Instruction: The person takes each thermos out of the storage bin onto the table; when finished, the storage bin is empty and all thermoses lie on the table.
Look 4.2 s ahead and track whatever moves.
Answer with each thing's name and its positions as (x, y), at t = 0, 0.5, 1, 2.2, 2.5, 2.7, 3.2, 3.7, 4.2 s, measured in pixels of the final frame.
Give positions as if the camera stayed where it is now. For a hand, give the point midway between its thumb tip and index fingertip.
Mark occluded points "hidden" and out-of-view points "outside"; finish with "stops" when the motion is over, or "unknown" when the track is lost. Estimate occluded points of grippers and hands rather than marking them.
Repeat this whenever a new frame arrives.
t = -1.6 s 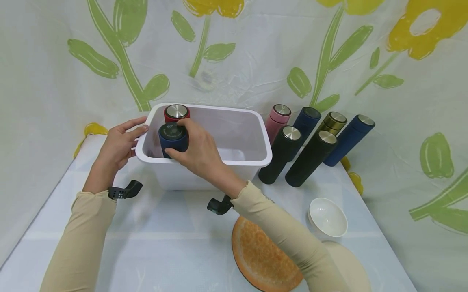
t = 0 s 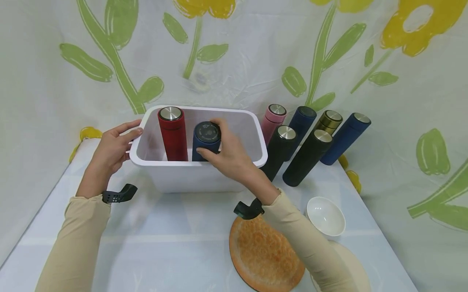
blue thermos with black top: (206, 142) (222, 135) (242, 135) (307, 181) (320, 187) (325, 191) (349, 194) (368, 194) (370, 185)
right hand: (201, 136) (226, 127) (256, 133) (339, 190) (352, 198) (358, 201) (378, 201) (397, 198) (395, 185)

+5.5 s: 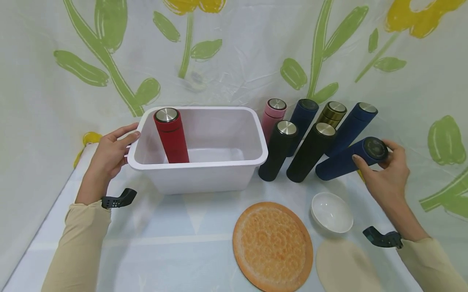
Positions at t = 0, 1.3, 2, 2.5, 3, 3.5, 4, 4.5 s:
blue thermos with black top: (350, 160) (335, 152) stops
right hand: (368, 150) (350, 133) (363, 137) (353, 143) (320, 148) (299, 152) (274, 152) (247, 146)

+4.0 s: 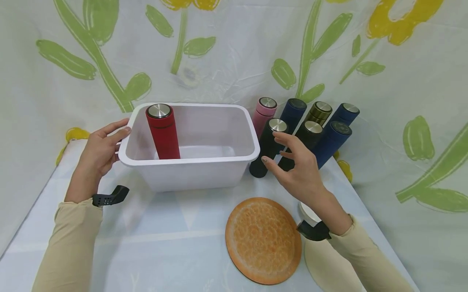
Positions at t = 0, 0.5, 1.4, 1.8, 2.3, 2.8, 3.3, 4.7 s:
red thermos: (164, 132) (164, 132) (164, 132) (164, 132) (164, 132) (164, 132) (163, 135) (190, 130)
right hand: (267, 148) (242, 142) (202, 128) (189, 121) (166, 110) (152, 112) (149, 115) (186, 118)

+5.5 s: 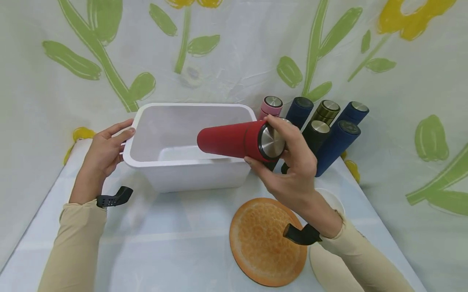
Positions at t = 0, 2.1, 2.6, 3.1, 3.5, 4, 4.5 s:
red thermos: (240, 140) (400, 166) (411, 165) (407, 159) (403, 155) (384, 151) (366, 155)
right hand: (255, 138) (437, 178) (454, 170) unknown

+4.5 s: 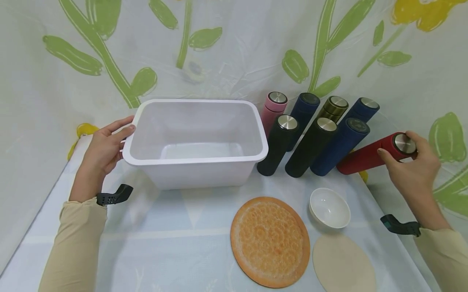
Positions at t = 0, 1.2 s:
red thermos: (375, 155) (366, 148)
right hand: (395, 140) (379, 126)

